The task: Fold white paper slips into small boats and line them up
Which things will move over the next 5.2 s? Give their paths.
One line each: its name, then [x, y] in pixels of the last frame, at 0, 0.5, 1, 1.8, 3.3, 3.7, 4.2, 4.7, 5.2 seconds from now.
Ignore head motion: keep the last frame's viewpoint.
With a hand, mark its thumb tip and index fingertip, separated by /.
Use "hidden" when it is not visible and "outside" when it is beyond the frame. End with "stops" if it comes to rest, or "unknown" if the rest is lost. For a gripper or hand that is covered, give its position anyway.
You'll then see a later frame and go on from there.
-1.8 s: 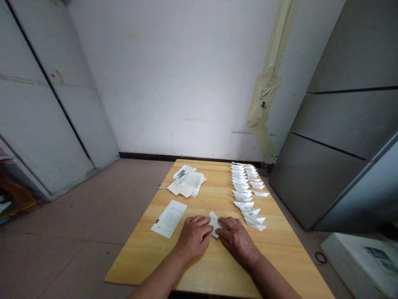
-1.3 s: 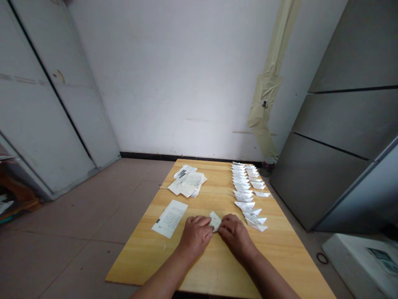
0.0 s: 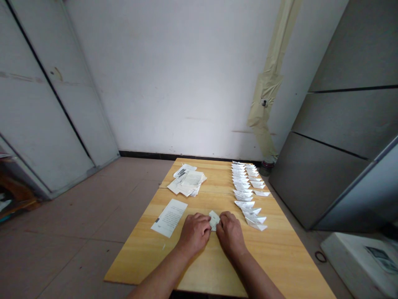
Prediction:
left hand: [207, 228]/[211, 234] [205, 232]/[212, 236] [203, 234]/[213, 236] [202, 236]/[210, 239] [212, 235]/[214, 240] stops

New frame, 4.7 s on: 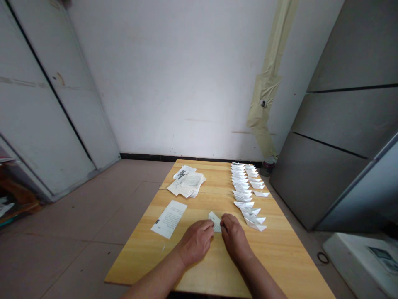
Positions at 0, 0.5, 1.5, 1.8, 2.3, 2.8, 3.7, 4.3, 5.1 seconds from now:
left hand: [209, 235]/[213, 240] [209, 234]/[214, 239] [206, 226]/[218, 223] [206, 225]/[218, 221] [205, 224]/[211, 228] [205, 228]/[210, 233] [206, 229]/[209, 233] [203, 227]/[210, 226] [208, 226]/[213, 222]
right hand: [225, 226]/[221, 229] [225, 228]/[221, 229] [224, 231]/[219, 232] [226, 237]/[216, 229] [223, 233]/[216, 234] [219, 233]/[214, 234] [218, 225]/[215, 228] stops

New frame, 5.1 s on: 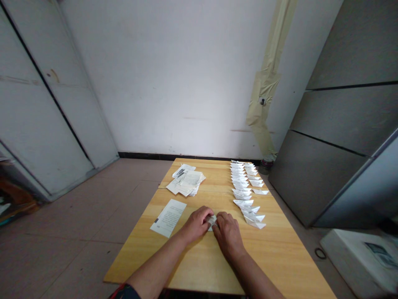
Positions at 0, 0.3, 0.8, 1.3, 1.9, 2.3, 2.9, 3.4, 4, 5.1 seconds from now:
left hand: [207, 224]/[213, 220] [208, 222]/[214, 222] [210, 223]/[211, 228] [210, 224]/[212, 227] [208, 224]/[211, 229] [209, 228]/[210, 234] [203, 236]/[211, 236] stops
right hand: [216, 223]/[214, 224] [216, 224]/[215, 224] [218, 223]/[216, 226] [218, 220]/[216, 223] [219, 221]/[216, 224] [220, 221]/[217, 223] [219, 220]/[217, 223] [219, 220]/[216, 222] [217, 225]/[217, 224] [225, 228]/[220, 224]

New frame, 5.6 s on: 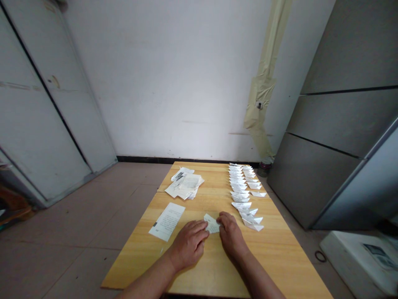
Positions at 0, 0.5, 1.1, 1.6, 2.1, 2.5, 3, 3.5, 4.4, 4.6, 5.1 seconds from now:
left hand: [200, 241]/[210, 237] [201, 241]/[210, 238] [200, 241]/[209, 238] [206, 236]/[206, 235] [202, 232]/[209, 230] [205, 235]/[208, 234] [206, 239]/[206, 234] [203, 232]/[207, 232] stops
right hand: [224, 228]/[216, 224] [220, 225]/[214, 221] [222, 229]/[214, 231] [219, 240]/[212, 246] [224, 233]/[213, 230] [221, 233]/[214, 230] [220, 234]/[217, 237] [217, 232]/[218, 237] [216, 229]/[220, 237] [215, 236]/[218, 238] [218, 228]/[218, 236]

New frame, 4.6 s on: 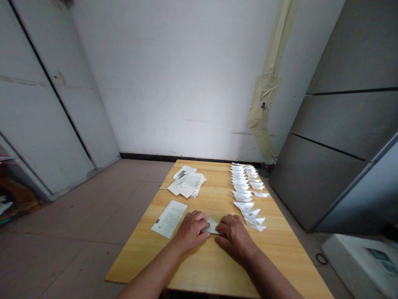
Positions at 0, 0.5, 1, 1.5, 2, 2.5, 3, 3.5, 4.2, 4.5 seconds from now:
left hand: [207, 232]/[208, 232] [207, 231]/[208, 232] [204, 228]/[209, 230] [204, 227]/[208, 232] [203, 227]/[207, 232] [202, 225]/[203, 229] [202, 225]/[202, 228] [202, 226]/[202, 225] [207, 233]/[215, 230] [221, 252]/[221, 229]
right hand: [217, 235]/[219, 237] [219, 227]/[220, 236] [220, 229]/[218, 234] [217, 230]/[215, 234] [219, 225]/[217, 232] [220, 224]/[220, 229] [221, 224]/[220, 227] stops

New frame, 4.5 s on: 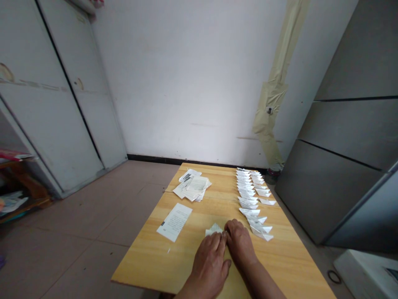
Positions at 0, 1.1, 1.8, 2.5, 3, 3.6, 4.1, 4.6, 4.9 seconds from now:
left hand: [225, 260]/[226, 235] [225, 265]/[221, 236] [223, 265]/[218, 238] [220, 264]/[214, 235] [218, 266]/[214, 237] [216, 268]/[215, 236] [219, 267]/[214, 236] stops
right hand: [228, 231]/[225, 233] [221, 237]/[214, 238] [222, 241]/[217, 240] [222, 239]/[214, 237] [214, 244]/[207, 239] [216, 242]/[209, 241] [217, 242]/[212, 243] stops

